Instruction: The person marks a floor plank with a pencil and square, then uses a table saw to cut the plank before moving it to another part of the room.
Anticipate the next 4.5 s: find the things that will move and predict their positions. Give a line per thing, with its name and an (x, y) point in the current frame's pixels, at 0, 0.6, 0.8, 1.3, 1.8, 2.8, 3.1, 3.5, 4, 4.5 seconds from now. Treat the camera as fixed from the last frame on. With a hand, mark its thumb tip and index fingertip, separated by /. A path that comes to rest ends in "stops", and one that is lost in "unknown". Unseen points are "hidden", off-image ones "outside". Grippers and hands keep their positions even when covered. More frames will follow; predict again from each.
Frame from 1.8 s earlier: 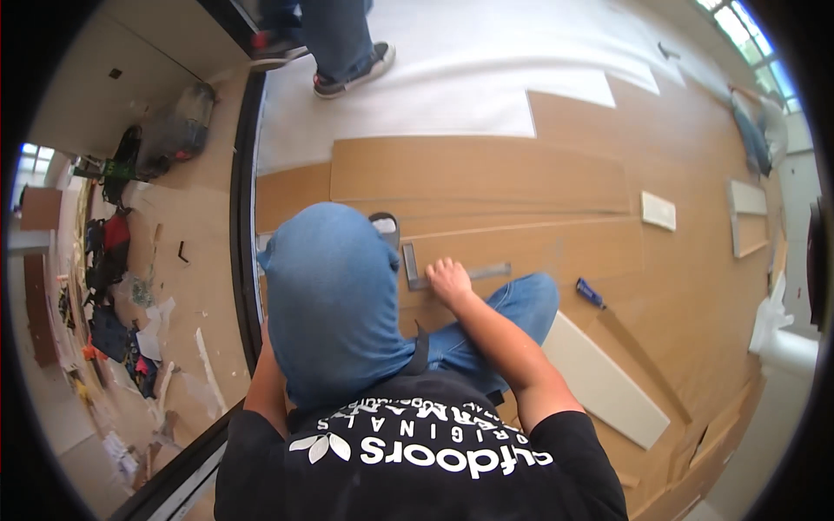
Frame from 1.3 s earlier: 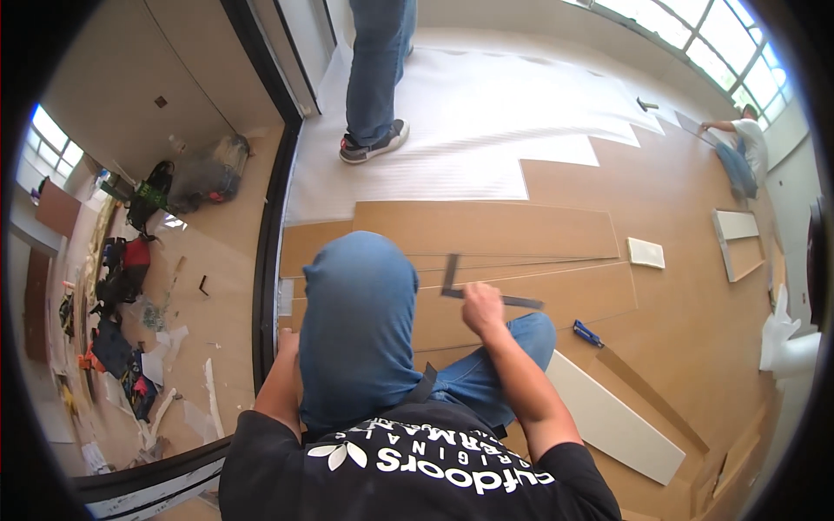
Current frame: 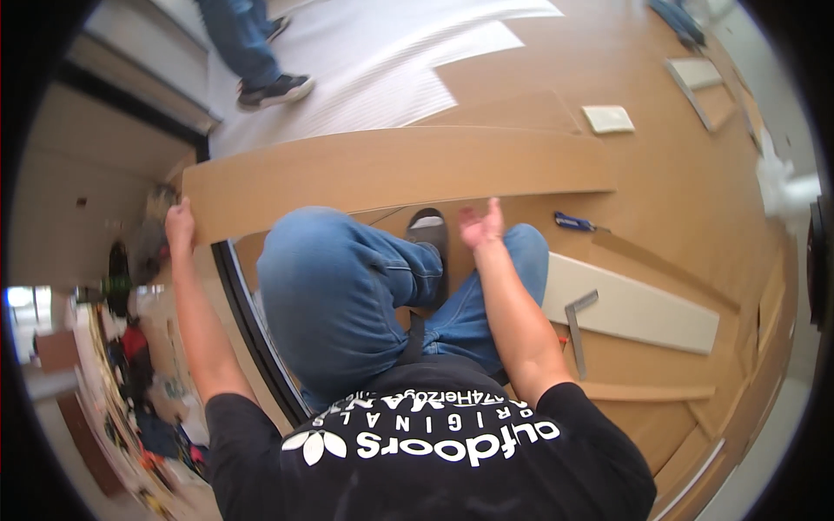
wood-look floor plank: (397, 167) (390, 183) (416, 185) (427, 192) (430, 185) (467, 154) (507, 158) (591, 136) (564, 51) outside
pair of wood-look floor planks: (396, 167) (396, 167) (396, 167) (396, 167) (425, 113) (468, 95) (499, 70) outside outside hidden
left hand: (184, 200)/(184, 213) (237, 260)/(227, 265) (282, 208)/(270, 199) (384, 152)/(371, 142) (382, 152)/(375, 149) (402, 137)/(388, 143) (444, 103)/(427, 111) outside/(449, 19) outside unknown
right hand: (490, 196)/(470, 203) (468, 160)/(462, 161) (466, 168)/(462, 171) (458, 178)/(454, 192) (456, 179)/(452, 188) (469, 160)/(469, 164) (519, 137)/(514, 145) (570, 21)/(549, 36) outside unknown

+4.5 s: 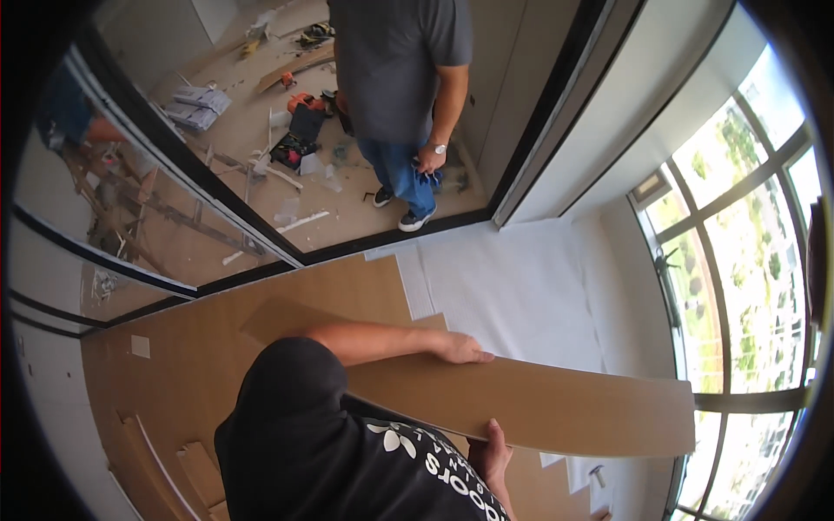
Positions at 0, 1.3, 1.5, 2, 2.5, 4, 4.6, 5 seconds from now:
wood-look floor plank: (463, 395) (322, 374) (331, 394) (366, 423) (330, 397) (313, 345) (287, 281) (281, 258)
pair of wood-look floor planks: hidden (341, 358) (346, 379) (347, 384) (348, 388) (356, 352) (328, 301) (323, 285)
left hand: (489, 356)/(474, 363) (315, 433)/(331, 441) (337, 444)/(352, 449) (361, 463)/(375, 470) (330, 427)/(346, 436) (294, 361)/(315, 380) (270, 296)/(289, 315) (265, 265)/(282, 284)
right hand: (489, 422)/(490, 411) (463, 369)/(471, 366) (477, 349)/(476, 345) (486, 327)/(489, 327) (455, 328)/(458, 325) (441, 288)/(442, 290) (417, 245)/(418, 247) (417, 234)/(414, 236)

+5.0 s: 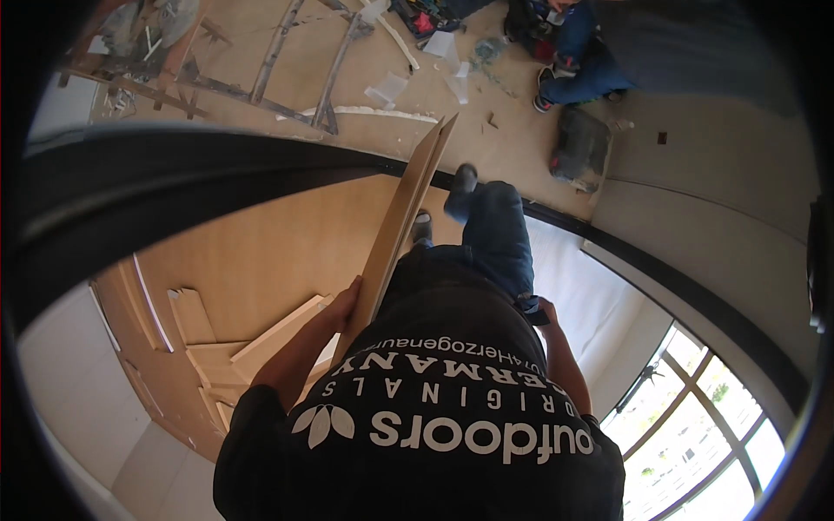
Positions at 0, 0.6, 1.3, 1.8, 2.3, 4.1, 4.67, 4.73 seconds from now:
wood-look floor plank: (382, 260) (399, 149) outside outside outside hidden hidden hidden
left hand: (361, 275)/(374, 293) (383, 178)/(402, 205) outside/(363, 18) outside outside unknown
right hand: (530, 299)/(527, 294) (564, 127)/(563, 132) (530, 2)/(529, 6) outside outside unknown

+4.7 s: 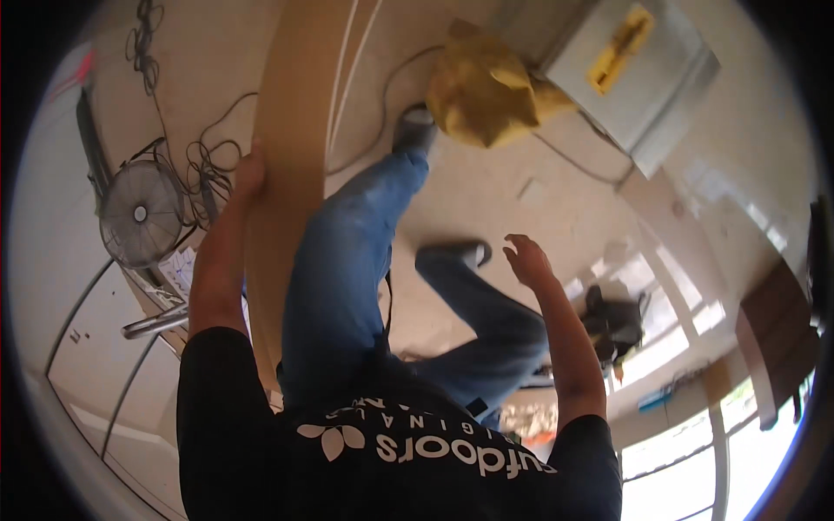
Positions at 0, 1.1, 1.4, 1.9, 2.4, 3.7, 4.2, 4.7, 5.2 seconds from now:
wood-look floor plank: (289, 156) (374, 103) (367, 142) (375, 84) (384, 78) (689, 131) (747, 160) (740, 128) (719, 103)
pair of wood-look floor planks: (341, 104) (384, 37) (395, 23) stops
left hand: (273, 139)/(268, 158) (344, 111)/(340, 111) (333, 137)/(327, 140) (382, 115)/(348, 120) (362, 108)/(354, 113) outside outside outside outside
right hand: (513, 254)/(516, 244) (740, 42)/(739, 34) (723, 25)/(723, 21) (718, 93)/(722, 95) (643, 259)/(643, 257) (725, 312)/(736, 286) (763, 313)/(768, 300) (761, 241)/(762, 230) (743, 190)/(738, 178)

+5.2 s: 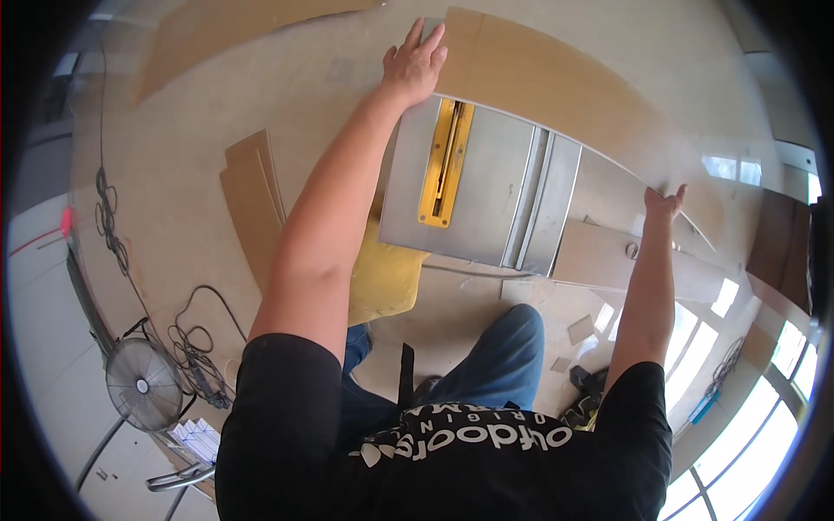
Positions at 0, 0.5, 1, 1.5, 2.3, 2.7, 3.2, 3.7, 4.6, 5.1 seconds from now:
wood-look floor plank: (606, 111) (604, 113) (600, 111) (610, 112) (598, 118) (597, 123) (593, 128) (610, 136) (599, 164) (611, 163)
right hand: (681, 180)/(670, 169) (683, 173)/(676, 161) (679, 175)/(673, 164) (681, 176)/(675, 164) (678, 178)/(673, 166) (675, 181)/(672, 169) (667, 183)/(665, 173) (675, 196)/(671, 185) (664, 206)/(661, 199) (655, 214)/(665, 209)

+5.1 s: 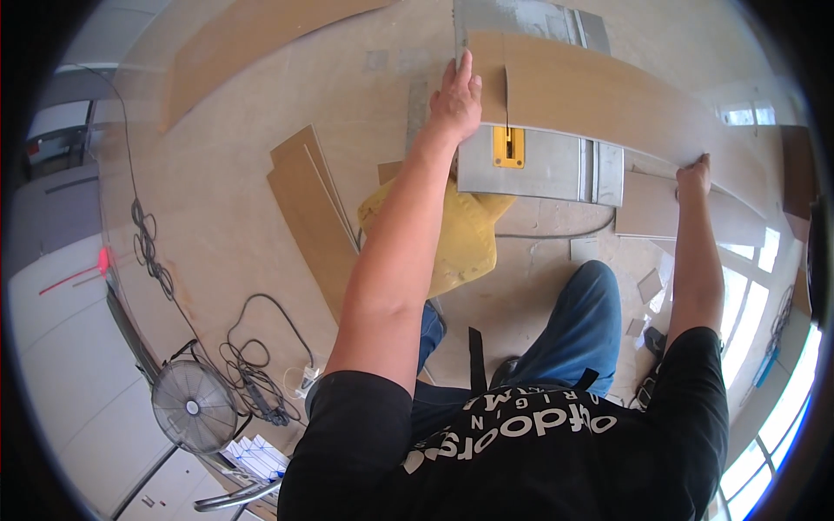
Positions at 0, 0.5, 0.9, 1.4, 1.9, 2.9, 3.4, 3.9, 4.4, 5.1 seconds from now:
wood-look floor plank: (641, 115) (635, 123) (641, 131) (637, 131) (633, 138) (679, 267) (670, 232) (687, 225) (681, 214) (661, 247)
pair of wood-look floor planks: (314, 221) (314, 221) (314, 221) (314, 221) (314, 221) (314, 221) (314, 221) (314, 221) (314, 221) (356, 295)
small plank offcut: hidden hidden (488, 97) hidden hidden (443, 133) (205, 233) (267, 315) (314, 365) (315, 336)
right hand: (691, 154)/(699, 149) (693, 158)/(697, 155) (708, 166)/(700, 159) (706, 169)/(700, 163) (703, 172)/(700, 170) (733, 261)/(727, 260) (709, 245)/(706, 255) (699, 235)/(704, 240) (687, 234)/(683, 244) (614, 277)/(618, 270)

